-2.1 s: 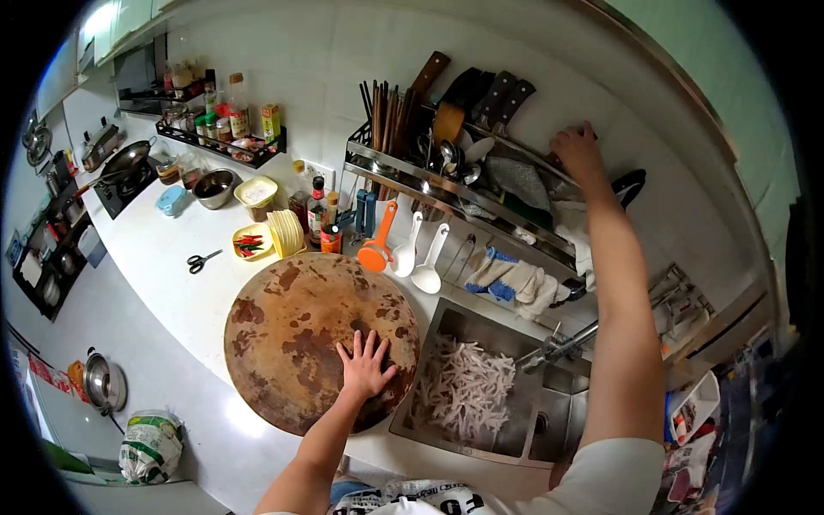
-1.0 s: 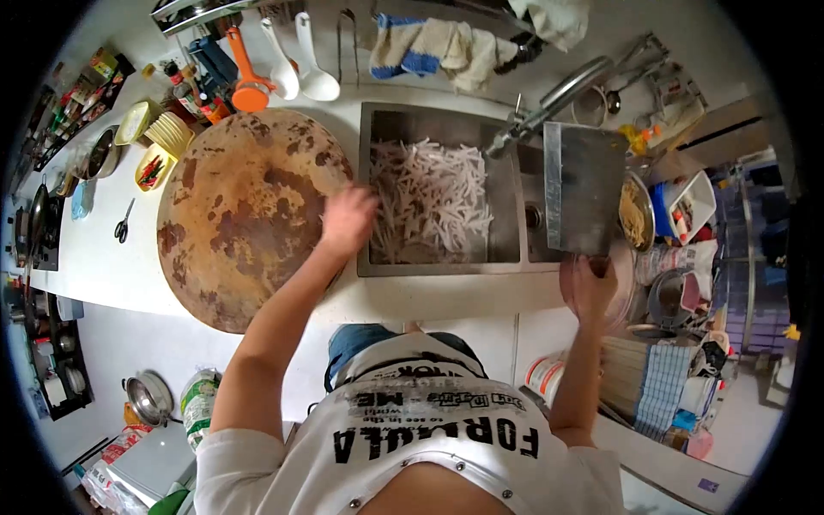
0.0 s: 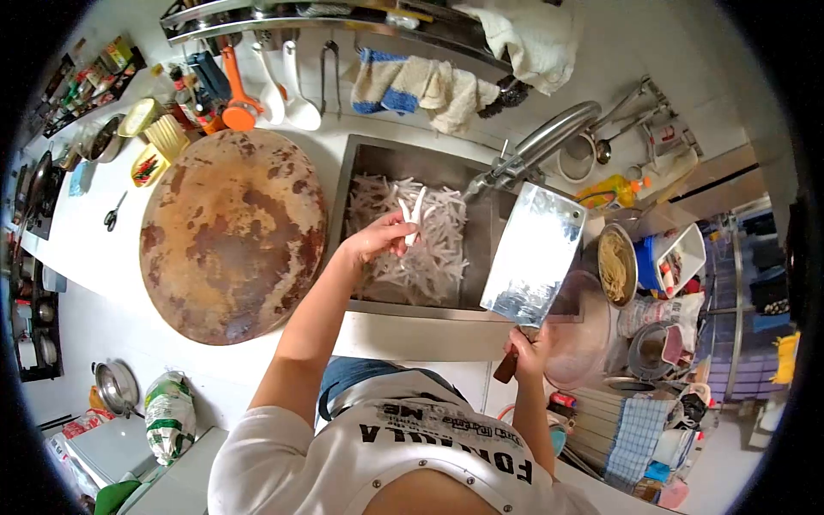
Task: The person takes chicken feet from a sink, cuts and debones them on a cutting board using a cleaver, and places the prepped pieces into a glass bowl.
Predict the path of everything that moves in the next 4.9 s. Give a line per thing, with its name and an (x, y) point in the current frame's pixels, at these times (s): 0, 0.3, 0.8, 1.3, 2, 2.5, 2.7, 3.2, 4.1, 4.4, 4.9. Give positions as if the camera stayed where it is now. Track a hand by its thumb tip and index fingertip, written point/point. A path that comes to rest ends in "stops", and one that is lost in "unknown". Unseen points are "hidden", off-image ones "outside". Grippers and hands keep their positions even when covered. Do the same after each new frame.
steel cleaver with wooden handle: (532, 261) (496, 276) (500, 300) (491, 273) (491, 272) (495, 277) (469, 279) (267, 252) (229, 244) (221, 246) (233, 233)
pale raw chicken foot: hidden hidden hidden hidden hidden hidden (351, 270) (242, 271) stops
left hand: (415, 223)/(413, 227) (386, 247)/(379, 247) (359, 272)/(367, 263) (374, 269)/(374, 263) (399, 258)/(392, 248) (366, 269)/(366, 267) (336, 266)/(350, 260) (210, 299)/(206, 287) (251, 272)/(241, 272) stops
right hand: (513, 330)/(522, 316) (477, 341)/(487, 325) (477, 367)/(484, 359) (482, 340)/(487, 332) (488, 342)/(492, 332) (485, 343)/(488, 331) (470, 343)/(472, 330) (303, 312)/(301, 281) (264, 299)/(267, 267) (264, 296)/(260, 264) (264, 288)/(273, 257)

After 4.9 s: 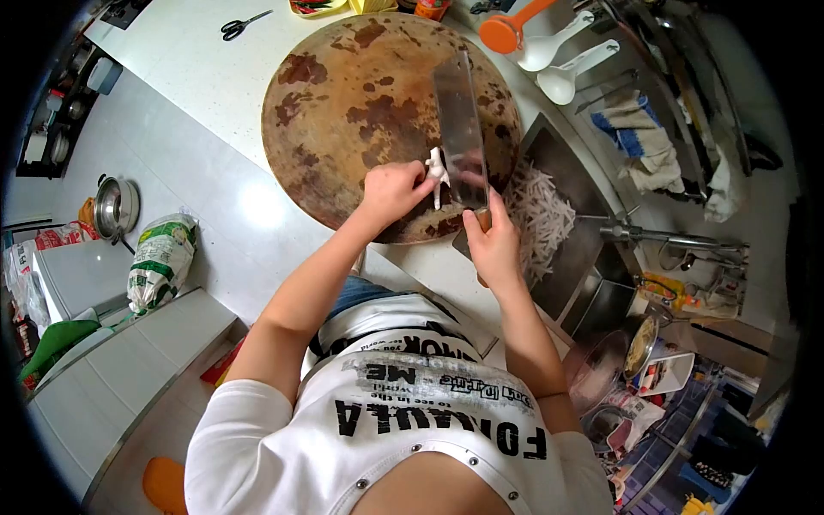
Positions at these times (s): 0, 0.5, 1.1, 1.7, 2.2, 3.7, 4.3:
steel cleaver with wooden handle: (461, 139) (471, 134) (461, 129) (457, 141) (446, 144) (433, 144) (432, 138)
right hand: (468, 213)/(486, 189) (463, 203)/(479, 181) (462, 195)/(467, 171) (468, 215)/(476, 190) (465, 218)/(475, 191) (468, 217)/(472, 190) (465, 198)/(474, 194)

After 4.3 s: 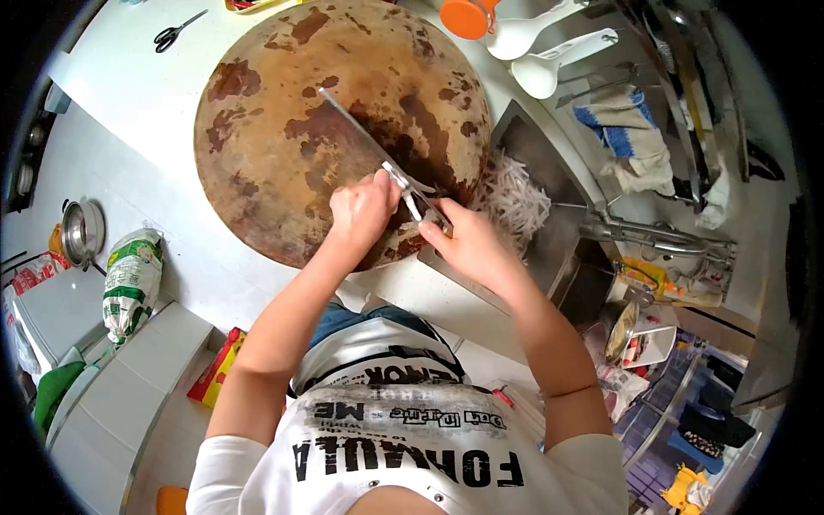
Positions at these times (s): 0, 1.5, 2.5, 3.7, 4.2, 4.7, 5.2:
steel cleaver with wooden handle: (382, 154) (375, 149) (358, 153) (358, 136) (367, 135) (368, 134) (433, 135)
pale raw chicken foot: (406, 188) (379, 192) (355, 192) (351, 192) (360, 195) (357, 191) (376, 171)
left hand: (392, 184)/(378, 190) (368, 188)/(352, 190) (345, 187)/(336, 186) (343, 186)/(340, 184) (352, 186)/(347, 181) (343, 176)/(346, 166) (354, 195)/(343, 187)
right hand: (424, 228)/(436, 218) (412, 211)/(424, 220) (385, 229)/(394, 231) (377, 210)/(387, 222) (390, 224)/(398, 235) (390, 212)/(397, 217) (441, 216)/(444, 234)

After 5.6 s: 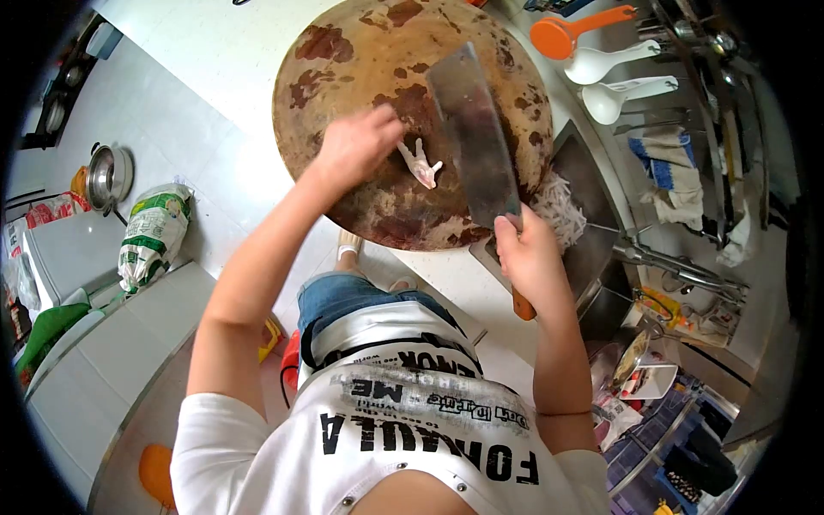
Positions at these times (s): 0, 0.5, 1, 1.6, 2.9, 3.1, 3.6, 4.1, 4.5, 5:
steel cleaver with wooden handle: (476, 144) (436, 148) (428, 146) (413, 132) (434, 143) (420, 125) (571, 172) (605, 228) (612, 234) (616, 245)
pale raw chicken foot: (420, 165) (419, 169) (421, 169) (417, 162) (429, 172) (429, 174) (439, 171) (476, 189) (491, 153) (503, 149)
left hand: (393, 140)/(391, 133) (407, 166)/(406, 156) (409, 165)/(409, 155) (401, 157)/(399, 144) (419, 169)/(415, 162) (419, 171)/(415, 163) (410, 161)/(416, 150) (471, 184)/(485, 170) (477, 163)/(497, 111) (486, 144)/(499, 132)
right hand: (500, 218)/(496, 217) (463, 218)/(467, 209) (457, 215)/(460, 217) (445, 202)/(448, 209) (461, 219)/(463, 228) (445, 202)/(450, 211) (558, 250)/(550, 268) (581, 287)/(569, 306) (587, 291)/(574, 307) (591, 301)/(577, 315)

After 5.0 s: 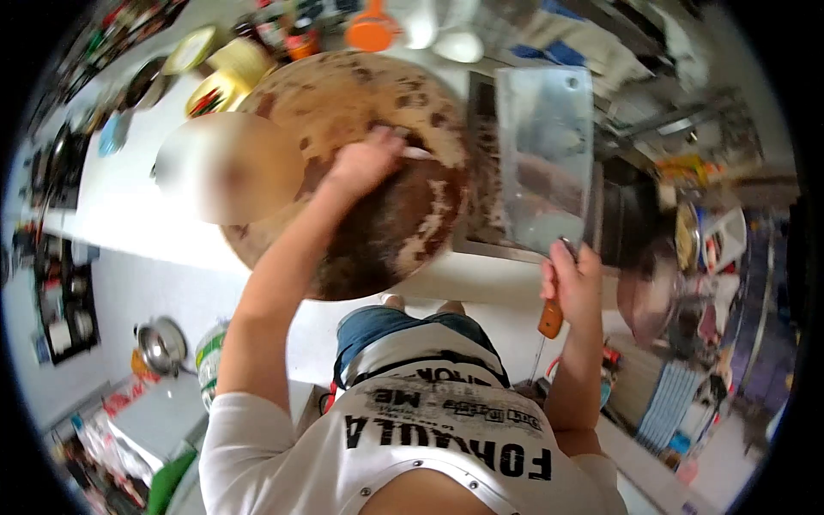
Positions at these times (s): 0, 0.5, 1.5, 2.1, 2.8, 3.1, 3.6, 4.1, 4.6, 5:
steel cleaver with wooden handle: (546, 167) (654, 245) (679, 272) (462, 174) (209, 208) (280, 187) (561, 216) (575, 203) (554, 191) (509, 167)
pink glass bowl: (648, 291) (648, 291) (633, 283) (308, 231) (173, 238) stops
pale raw chicken foot: (412, 152) (485, 160) (173, 230) stops
pale raw chicken foot: hidden hidden hidden hidden hidden hidden hidden hidden (513, 162) (361, 165)
left hand: (392, 161)/(396, 143) (534, 189)/(526, 186) (613, 279)/(604, 284) (278, 330)/(282, 301) (177, 277)/(190, 276) (242, 263)/(249, 265) (504, 234)/(502, 232) (496, 190)/(487, 184) (517, 172)/(506, 166) (367, 176)/(345, 169)
right hand: (554, 240)/(550, 261) (641, 291)/(630, 301) (675, 301)/(671, 312) (513, 254)/(504, 255) (253, 256)/(260, 257) (299, 225)/(307, 229) (559, 239)/(558, 245) (579, 239)/(578, 240) (566, 227)/(564, 220) (527, 215)/(523, 203)

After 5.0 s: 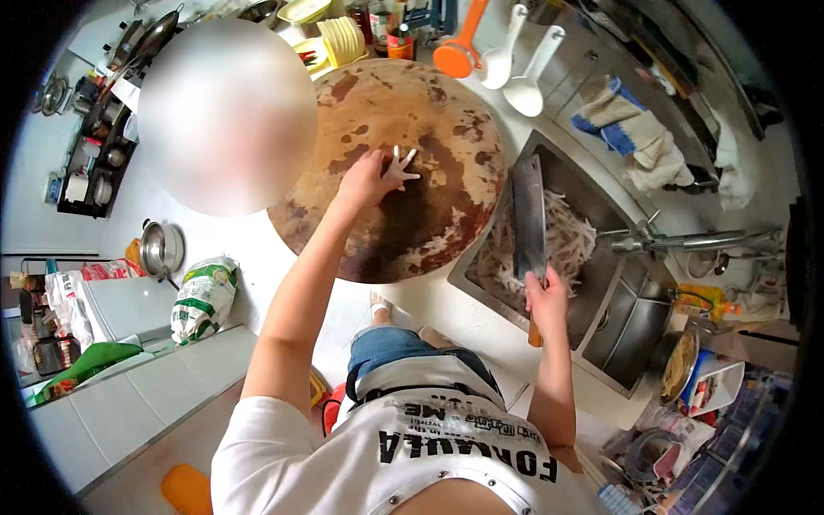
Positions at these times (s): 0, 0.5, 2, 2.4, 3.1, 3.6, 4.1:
steel cleaver with wooden handle: (529, 224) (443, 196) (378, 163) (376, 154) (367, 154) (365, 137) (359, 156)
pale raw chicken foot: (400, 167) (381, 190) (382, 188) (387, 188) (381, 177) (387, 180) (378, 195)
left hand: (400, 179)/(386, 166) (378, 150)/(371, 128) (379, 183)/(369, 186) (380, 186)/(372, 187) (380, 188)/(371, 188) (382, 186)/(373, 185) (382, 211)/(363, 204)
right hand: (528, 274)/(529, 263) (450, 262)/(460, 244) (402, 222)/(406, 208) (403, 218)/(409, 204) (385, 184)/(391, 184) (390, 195)/(398, 197) (386, 208)/(394, 206)

